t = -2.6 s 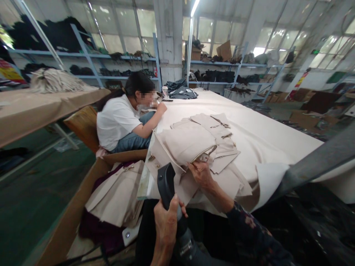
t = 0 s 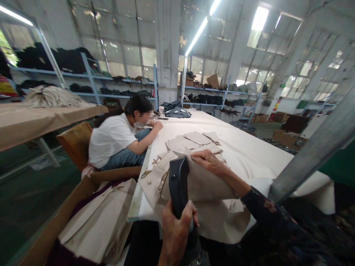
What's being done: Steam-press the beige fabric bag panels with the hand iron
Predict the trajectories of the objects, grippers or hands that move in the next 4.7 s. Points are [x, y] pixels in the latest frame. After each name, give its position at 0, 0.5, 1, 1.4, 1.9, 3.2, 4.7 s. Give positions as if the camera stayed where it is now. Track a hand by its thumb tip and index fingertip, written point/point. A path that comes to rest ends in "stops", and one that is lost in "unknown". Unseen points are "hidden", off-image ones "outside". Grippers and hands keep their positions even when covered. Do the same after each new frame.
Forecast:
black hand iron: [181, 201] [175, 200] [181, 205] [162, 204] [155, 211] [170, 212] [159, 215]
beige fabric bag panel with zipper: [202, 179] [201, 188] [202, 192] [197, 193] [196, 173] [195, 211] [203, 195]
left hand: [190, 198]/[190, 202] [185, 198]/[187, 208] [190, 204]/[191, 210] [175, 202]/[177, 211] [167, 209]/[168, 211] [180, 208]/[181, 211] [170, 214]/[172, 216]
right hand: [192, 159]/[195, 167] [190, 162]/[192, 171] [190, 168]/[188, 170] [192, 166]/[201, 167] [209, 147]/[208, 148] [181, 175]/[186, 175] [207, 163]/[212, 168]

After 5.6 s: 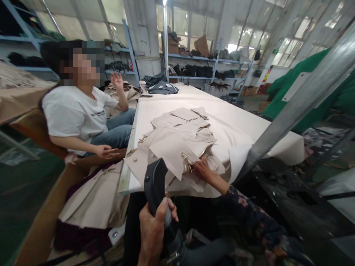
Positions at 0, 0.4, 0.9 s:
black hand iron: [158, 198] [172, 189] [184, 181]
left hand: [168, 196]/[169, 198] [181, 188]/[183, 193] [191, 181]/[192, 189]

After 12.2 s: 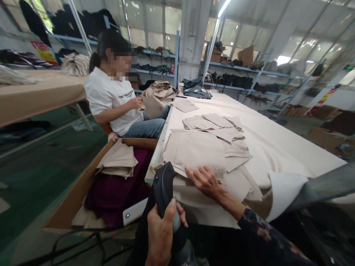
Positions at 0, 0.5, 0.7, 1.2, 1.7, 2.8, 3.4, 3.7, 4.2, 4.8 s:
black hand iron: [165, 199] [172, 192] [170, 191] [173, 181] [164, 192] [162, 197] [173, 178] [172, 176] [173, 176] [171, 193]
beige fabric bag panel with zipper: [197, 153] [200, 152] [201, 151] [204, 150] [202, 152] [200, 155] [202, 161] [197, 163] [205, 169] [214, 185]
left hand: [177, 196]/[179, 203] [182, 191]/[185, 203] [179, 186]/[182, 198] [182, 177]/[183, 187] [174, 189]/[178, 200] [173, 195]/[177, 208] [184, 176]/[185, 188] [183, 176]/[183, 182] [184, 175]/[183, 180] [185, 196]/[186, 204]
right hand: [194, 174]/[186, 168] [193, 177]/[186, 171] [192, 178]/[186, 172] [193, 177]/[187, 172] [194, 178]/[188, 171] [195, 179]/[188, 172] [192, 142]/[194, 140] [186, 141]/[188, 139] [194, 141]/[193, 142] [194, 146]/[195, 152]

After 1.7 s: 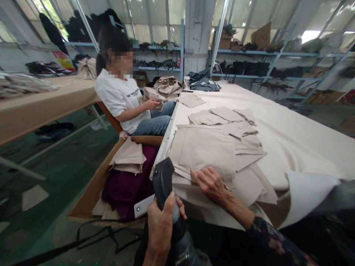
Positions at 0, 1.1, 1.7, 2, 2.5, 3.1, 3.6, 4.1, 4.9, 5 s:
black hand iron: [165, 194] [162, 199] [174, 179] [173, 177] [173, 177] [170, 197] [175, 198] [173, 187] [181, 200] [181, 206]
beige fabric bag panel with zipper: [204, 152] [201, 156] [204, 162] [201, 162] [206, 172] [213, 193] [210, 216] [219, 212] [226, 218] [227, 219]
left hand: [175, 190]/[180, 201] [174, 197]/[178, 211] [185, 177]/[186, 190] [184, 177]/[185, 182] [184, 177]/[185, 181] [184, 200]/[186, 208] [190, 204]/[191, 215] [187, 188]/[188, 202] [193, 204]/[191, 216] [192, 210]/[190, 218]
right hand: [198, 178]/[192, 171] [199, 179]/[192, 172] [195, 140]/[198, 137] [190, 138]/[193, 136] [197, 138]/[197, 140] [197, 145]/[198, 150] [194, 154]/[192, 162] [204, 157]/[199, 163] [203, 160]/[205, 169] [205, 160]/[205, 167]

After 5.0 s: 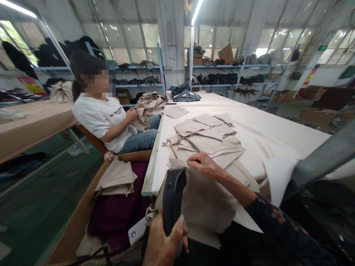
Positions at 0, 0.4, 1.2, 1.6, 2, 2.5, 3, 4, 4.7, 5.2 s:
black hand iron: [173, 211] [174, 210] [175, 209] [178, 202] [180, 199] [153, 206] [149, 220] [192, 166] [195, 164] [195, 165]
beige fabric bag panel with zipper: [204, 205] [204, 205] [207, 204] [211, 203] [209, 202] [201, 202] [201, 205] [221, 191] stops
right hand: [190, 164]/[192, 171] [189, 165]/[190, 172] [193, 181]/[198, 181] [197, 180]/[197, 181] [194, 177]/[196, 179] [196, 174]/[196, 176] [193, 165]/[203, 174] [215, 157]/[212, 158] [211, 157]/[210, 160] [212, 159]/[212, 160]

